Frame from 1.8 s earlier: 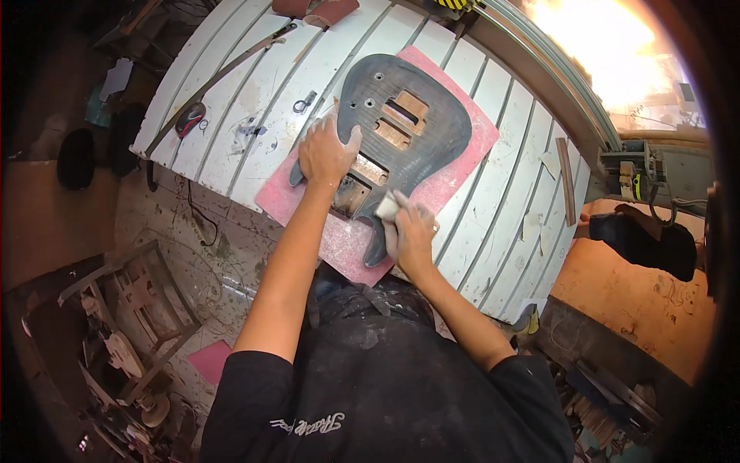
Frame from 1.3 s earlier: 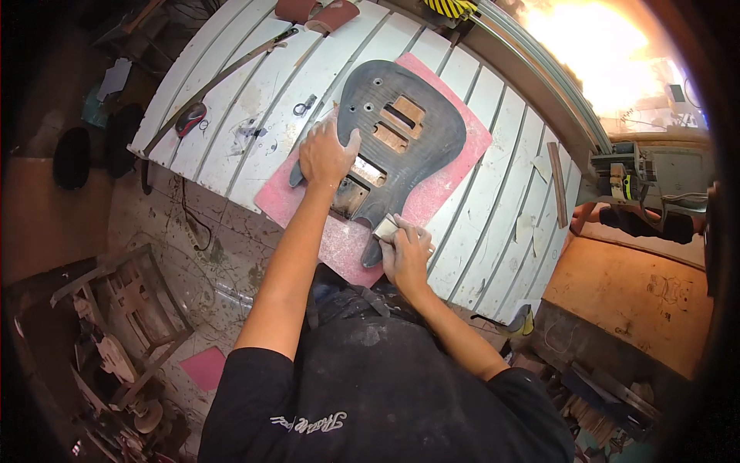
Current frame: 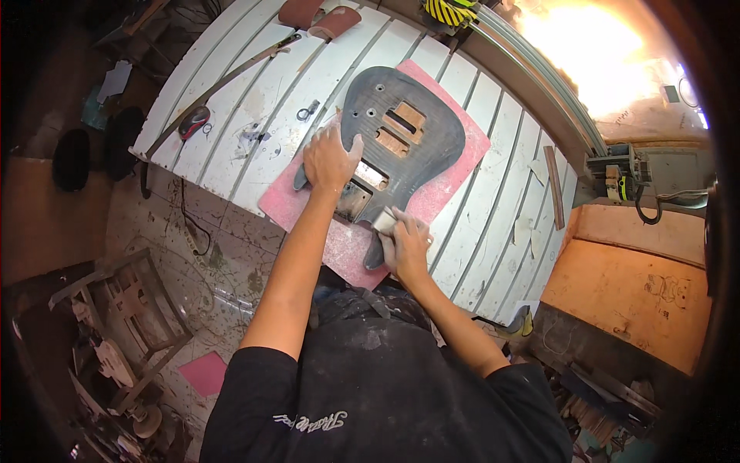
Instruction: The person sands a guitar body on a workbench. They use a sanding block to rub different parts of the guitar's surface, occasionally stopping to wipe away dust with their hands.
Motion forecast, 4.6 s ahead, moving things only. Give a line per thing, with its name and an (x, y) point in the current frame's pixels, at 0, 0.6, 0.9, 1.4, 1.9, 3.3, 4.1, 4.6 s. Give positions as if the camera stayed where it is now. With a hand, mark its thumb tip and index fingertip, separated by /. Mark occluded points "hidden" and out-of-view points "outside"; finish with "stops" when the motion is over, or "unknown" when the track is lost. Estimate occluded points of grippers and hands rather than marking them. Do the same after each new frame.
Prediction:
pale sanding block: (386, 222) (380, 214) (380, 211) (385, 224) (384, 216) (447, 240) (466, 237) (467, 244)
left hand: (359, 138)/(336, 125) (357, 138)/(335, 124) (358, 138)/(336, 125) (357, 137)/(336, 121) (360, 137)/(335, 116) (391, 250)/(380, 216) (406, 221)/(392, 179) (450, 134)/(427, 99)
right hand: (382, 238)/(388, 231) (378, 232)/(384, 224) (377, 227)/(383, 221) (379, 235)/(385, 228) (380, 235)/(384, 221) (439, 250)/(443, 245) (459, 246)/(467, 244) (459, 251)/(467, 248)

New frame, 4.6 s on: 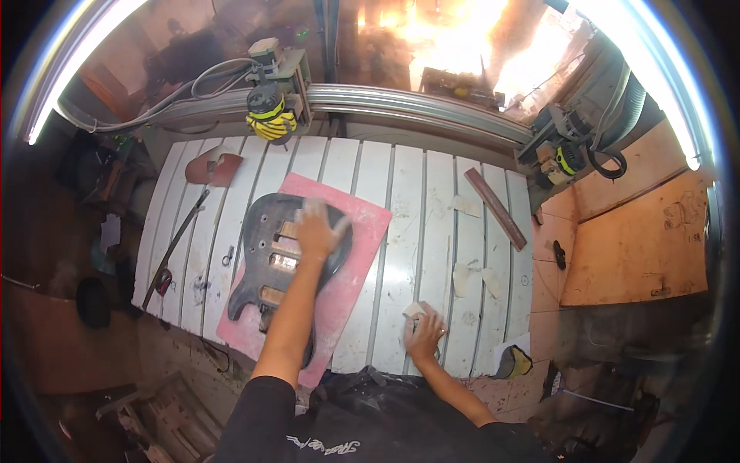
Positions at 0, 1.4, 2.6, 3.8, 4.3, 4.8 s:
dark grey guitar body: (287, 264) (287, 264) (302, 281) (294, 290) stops
pink mat: (305, 275) (305, 275) (308, 288) (303, 294) stops
pale sanding block: (415, 313) (414, 305) (416, 305) (422, 304) (430, 299) (446, 291)
left hand: (349, 222)/(319, 199) (319, 343)/(288, 325) (304, 326)/(302, 283) (284, 355)/(245, 350) (339, 337)/(308, 312) (270, 347)/(239, 343)
right hand: (409, 322)/(416, 317) (409, 313)/(416, 309) (409, 312)/(417, 308) (415, 312)/(422, 308) (422, 308)/(432, 298) (438, 291)/(446, 284)

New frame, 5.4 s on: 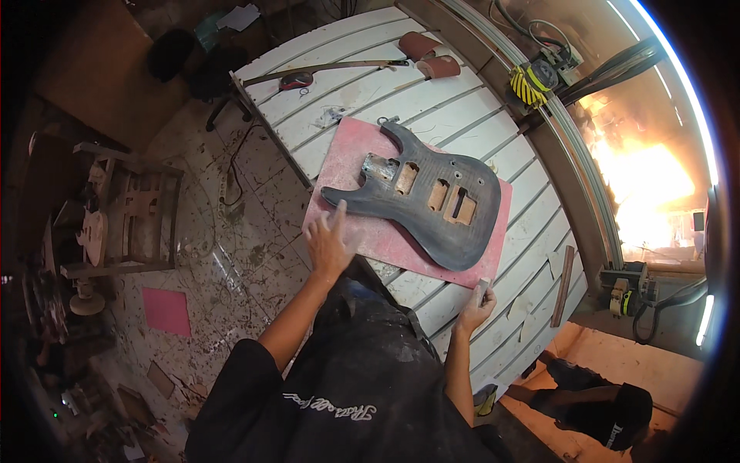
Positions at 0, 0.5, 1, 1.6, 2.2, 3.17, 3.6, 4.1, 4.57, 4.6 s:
dark grey guitar body: (429, 199) (429, 199) (429, 199) (429, 199) (427, 198) (469, 222) (462, 221) stops
pale sanding block: (482, 288) (475, 289) (471, 288) (466, 285) (463, 277) (447, 298) (458, 273) (447, 272) (455, 263) (456, 265)
left hand: (361, 236)/(344, 203) (346, 221)/(322, 190) (345, 216)/(321, 187) (368, 240)/(358, 205) (353, 216)/(341, 184) (435, 288)/(432, 274) (437, 245)/(438, 220) (447, 210)/(438, 171) stops
right hand: (478, 287)/(485, 286) (469, 287)/(477, 287) (465, 287)/(472, 286) (461, 284)/(468, 283) (463, 273)/(464, 272) (474, 285)/(455, 275) (455, 274)/(455, 266) (439, 282)/(440, 270) stops

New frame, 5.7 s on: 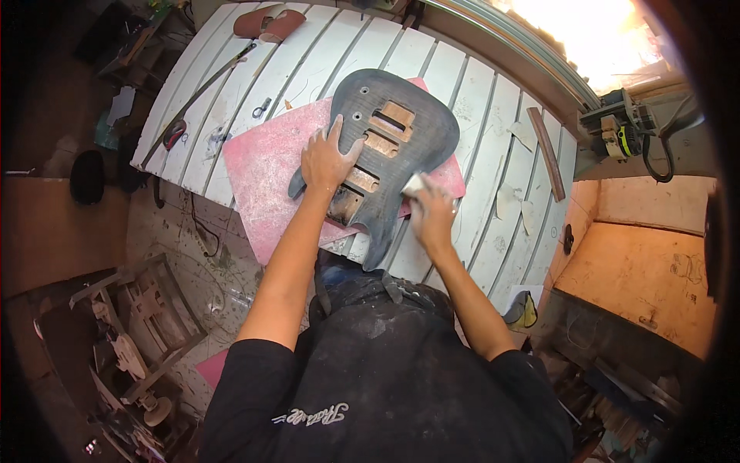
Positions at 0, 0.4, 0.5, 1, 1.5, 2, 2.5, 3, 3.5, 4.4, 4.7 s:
pale sanding block: (414, 186) (448, 207) stops
small sandpaper piece: hidden (445, 210) (447, 204) (409, 231) (398, 222) (392, 235) (396, 221) (395, 225) (389, 240) (387, 246) (390, 224)
right hand: (413, 204)/(410, 196) (453, 212)/(457, 214) (453, 216)/(455, 219) (403, 243)/(406, 221) (404, 235)/(394, 220) (399, 245)/(390, 233) (397, 241)/(392, 231) (398, 241)/(393, 233) (397, 242)/(391, 235) (396, 252)/(388, 246) (400, 233)/(390, 225)

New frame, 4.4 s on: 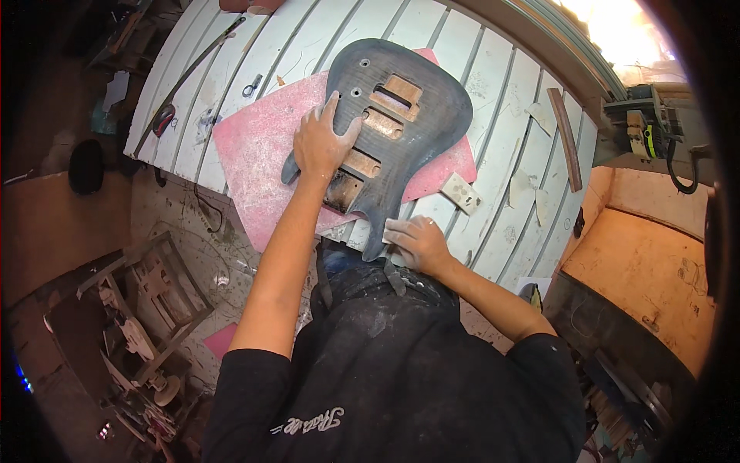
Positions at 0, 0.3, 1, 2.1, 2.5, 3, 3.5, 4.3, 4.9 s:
small sandpaper piece: (391, 231) (394, 209) (452, 136) (466, 102) (463, 102) (440, 115) (426, 108) (421, 124) (378, 185)
right hand: (400, 238)/(391, 232) (404, 218)/(394, 210) (450, 158)/(441, 142) (472, 130)/(464, 107) (464, 124)/(458, 104) (448, 134)/(439, 111) (438, 126)/(428, 102) (431, 153)/(415, 127) (396, 200)/(375, 178)

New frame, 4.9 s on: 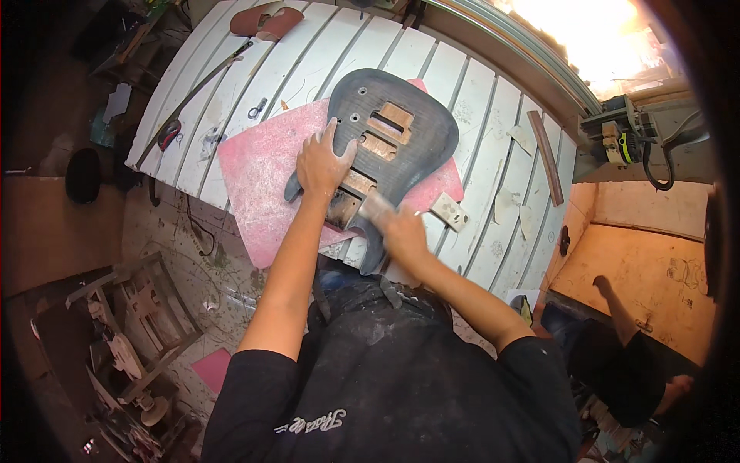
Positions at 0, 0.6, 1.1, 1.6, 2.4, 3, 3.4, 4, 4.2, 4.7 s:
dark grey guitar body: (377, 154) (376, 154) (378, 153) (377, 154) (375, 154) (379, 151) (375, 152) (364, 137) stops
pink mat: (331, 170) (331, 170) (331, 170) (331, 170) (331, 170) (331, 170) (326, 172) (329, 134) stops
small sandpaper piece: (372, 206) (362, 217) (368, 208) (374, 208) (372, 219) (372, 211) (419, 240) (473, 232) stops
left hand: (353, 144)/(331, 121) (354, 144)/(331, 120) (355, 144)/(331, 121) (355, 143)/(331, 121) (353, 143)/(330, 121) (355, 142)/(331, 117) (394, 215)/(376, 173) (311, 227)/(306, 198) (294, 211)/(277, 185) (393, 218)/(366, 171)
right hand: (389, 220)/(369, 199) (382, 234)/(357, 214) (379, 238)/(358, 217) (392, 228)/(371, 204) (390, 246)/(369, 221) (390, 235)/(368, 213) (425, 250)/(410, 233) (468, 248)/(472, 228) stops

